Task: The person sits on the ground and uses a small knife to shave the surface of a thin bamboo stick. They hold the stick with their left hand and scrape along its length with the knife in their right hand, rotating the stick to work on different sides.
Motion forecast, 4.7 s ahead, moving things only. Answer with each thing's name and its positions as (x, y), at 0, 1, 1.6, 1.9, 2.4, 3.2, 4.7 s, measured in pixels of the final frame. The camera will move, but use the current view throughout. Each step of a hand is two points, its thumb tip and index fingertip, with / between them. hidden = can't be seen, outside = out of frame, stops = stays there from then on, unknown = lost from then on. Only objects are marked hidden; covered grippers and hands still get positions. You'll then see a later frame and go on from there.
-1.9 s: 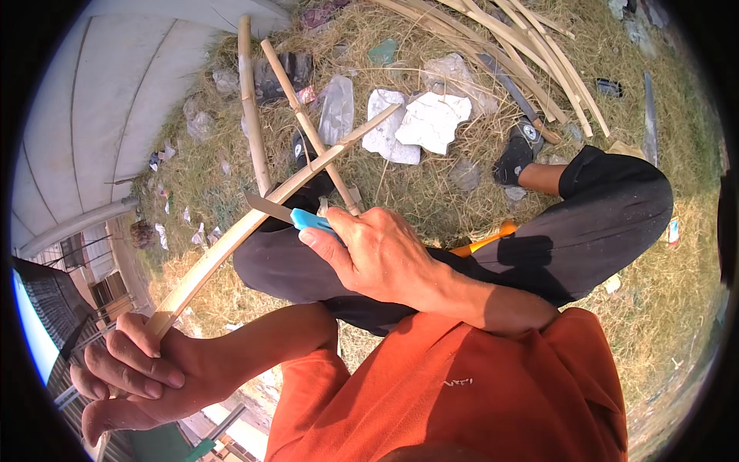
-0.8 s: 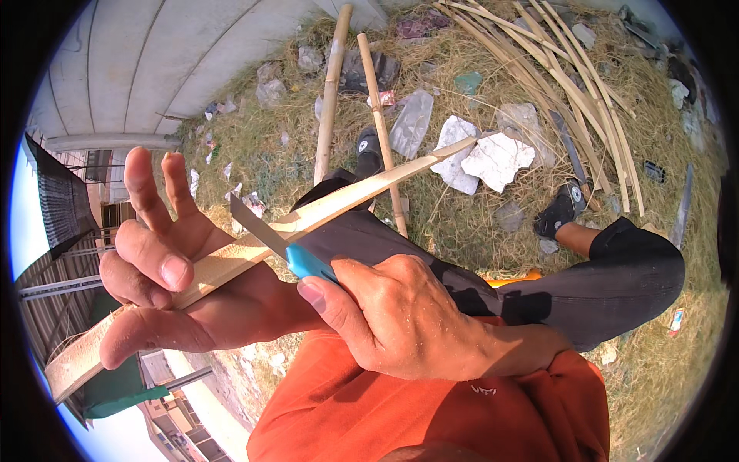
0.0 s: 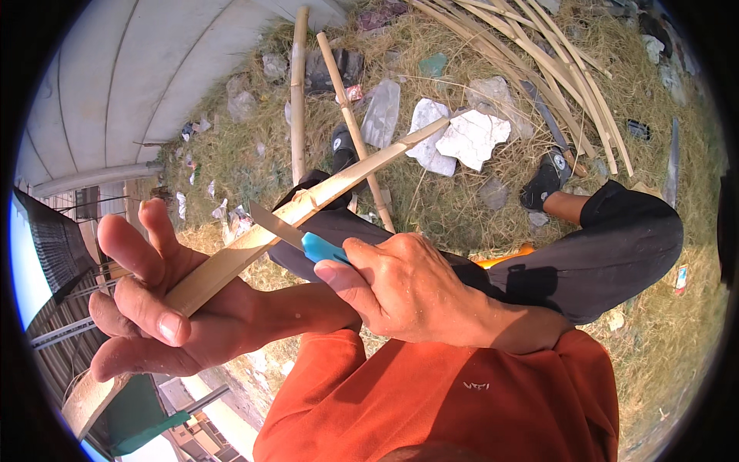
flat bamboo strip: (277, 225) (294, 200) (298, 195) (285, 218) (292, 229) (265, 219) (286, 195)
blue utility knife: (315, 247) (340, 216) (405, 209) (363, 251) (341, 232) (349, 227) (460, 155)
left hand: (112, 371)/(148, 323) (93, 345)/(143, 327) (86, 355)/(136, 322) (81, 387)/(113, 372) (101, 418)/(135, 392) (67, 362)/(100, 352) (73, 321)/(106, 328)
right hand: (331, 274)/(365, 271) (353, 232)/(381, 236) (413, 231)/(433, 239) (374, 273)/(402, 273) (347, 254)/(381, 252) (361, 252)/(394, 251) (469, 165)/(476, 191)

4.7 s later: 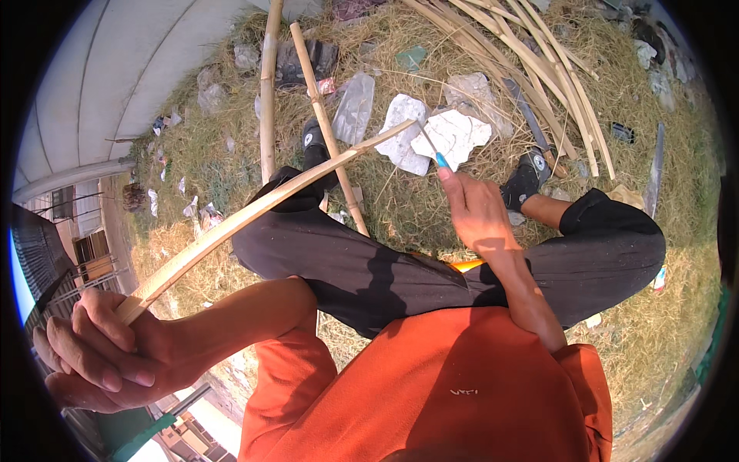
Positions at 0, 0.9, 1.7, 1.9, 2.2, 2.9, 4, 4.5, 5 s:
flat bamboo strip: (248, 215) (259, 215) (262, 212) (261, 213) (257, 214) (227, 249) (259, 251) (257, 244) (257, 256)
blue utility knife: (440, 159) (419, 178) (446, 155) (349, 186) (367, 178) (245, 271) (331, 225) (475, 186) (291, 277)
right hand: (449, 172)/(455, 197) (425, 190)/(437, 206) (450, 165)/(455, 196) (362, 199)/(372, 213) (386, 187)/(403, 200) (261, 292)/(309, 297) (341, 240)/(362, 248) (472, 187)/(484, 205) (307, 296)/(338, 292)

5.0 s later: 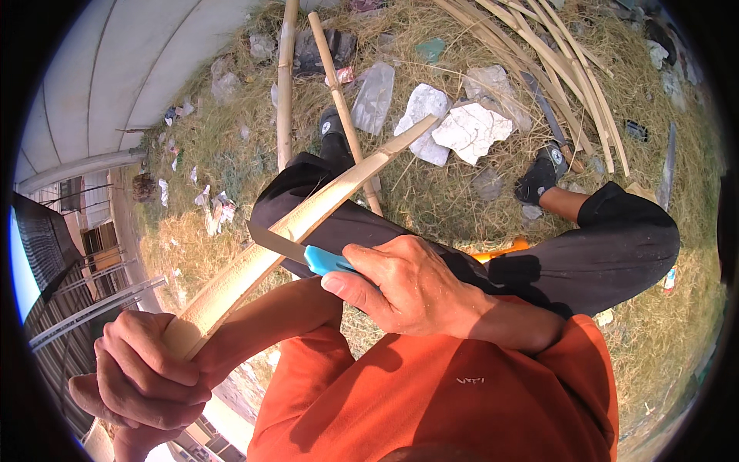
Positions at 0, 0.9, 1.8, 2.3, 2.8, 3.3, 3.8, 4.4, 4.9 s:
flat bamboo strip: (283, 236) (297, 238) (300, 236) (291, 235) (261, 260) (256, 281) (247, 266) (138, 338) (134, 388)
blue utility knife: (318, 259) (397, 202) (401, 189) (384, 201) (371, 210) (346, 274) (390, 181) (231, 299) (340, 191)
left hand: (129, 444)/(136, 408) outside/(151, 417) outside/(156, 425) (133, 450)/(139, 403) outside/(139, 406) outside/(150, 419) (98, 422)/(126, 435) (114, 431)/(83, 338) (107, 441)/(91, 354)
right hand: (335, 279)/(366, 276) (391, 221)/(411, 235) (394, 205)/(414, 220) (400, 202)/(414, 204) (382, 229)/(393, 241) (356, 281)/(378, 275) (387, 198)/(402, 222) (247, 343)/(309, 340) (354, 219)/(386, 228)

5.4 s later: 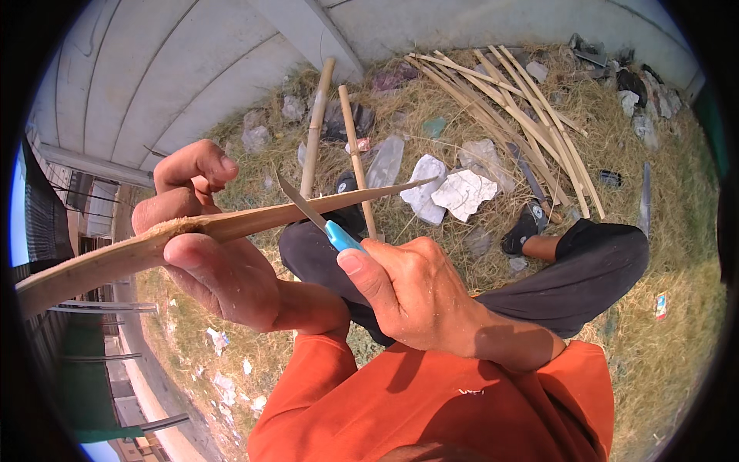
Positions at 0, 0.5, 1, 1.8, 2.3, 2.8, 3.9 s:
flat bamboo strip: (248, 222) (275, 250) (284, 254) (284, 255) (290, 250) (298, 232) (236, 90)
blue utility knife: (337, 234) (366, 245) (389, 238) (395, 234) (370, 233) (380, 211) (438, 144)
left hand: (167, 267)/(197, 185) (194, 336)/(226, 232) (203, 359)/(224, 256) (191, 361)/(214, 271) (176, 317)/(197, 265) (159, 278)/(185, 257) (184, 48)/(189, 41)
right hand: (353, 245)/(380, 270) (380, 263)/(411, 291) (394, 260)/(421, 291) (388, 255)/(411, 282) (379, 244)/(393, 268) (395, 218)/(407, 244) (438, 157)/(436, 195)

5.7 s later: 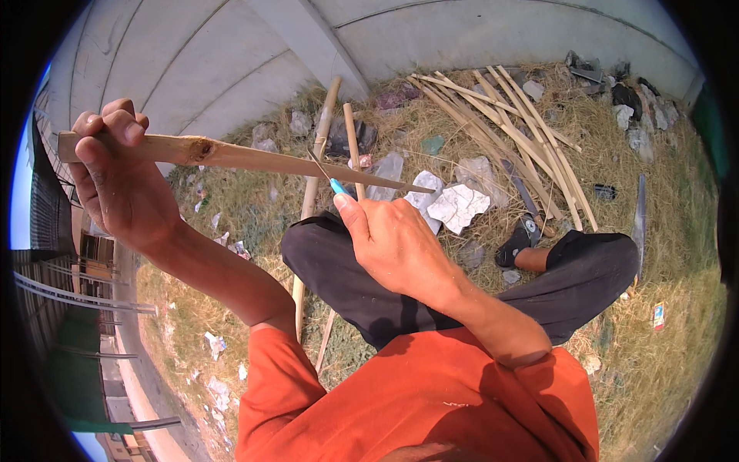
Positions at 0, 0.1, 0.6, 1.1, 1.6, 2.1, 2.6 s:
flat bamboo strip: (260, 161) (265, 168) (275, 183) (283, 196) (277, 202) (286, 171) (300, 152)
blue utility knife: (336, 186) (303, 187) (370, 197) (360, 213) (398, 212) (425, 212) (405, 182)
left hand: (81, 163)/(97, 119) (80, 173)/(95, 127) (73, 207)/(83, 175) (66, 238)/(75, 212) (68, 245)/(73, 223) (82, 177)/(91, 154) (73, 142)/(86, 113)
right hand: (342, 198)/(359, 229) (321, 204)/(348, 237) (368, 203)/(387, 240) (367, 224)/(381, 248) (401, 222)/(414, 240) (432, 198)/(434, 228) (407, 188)/(417, 212)

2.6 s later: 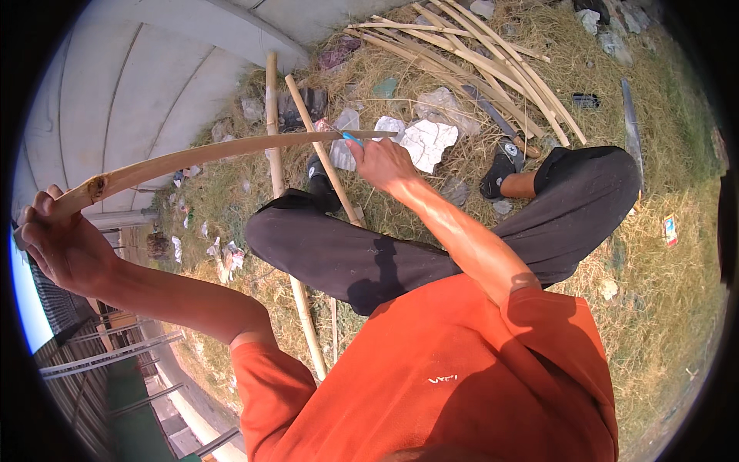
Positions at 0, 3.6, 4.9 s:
flat bamboo strip: (214, 151) (218, 158) (155, 144)
blue utility knife: (349, 137) (337, 153) (273, 134)
left hand: (31, 247)/(30, 221) (100, 171)/(112, 140) (143, 143)/(121, 146)
right hand: (351, 143)/(373, 164) (339, 160)/(350, 177) (259, 155)/(271, 150)

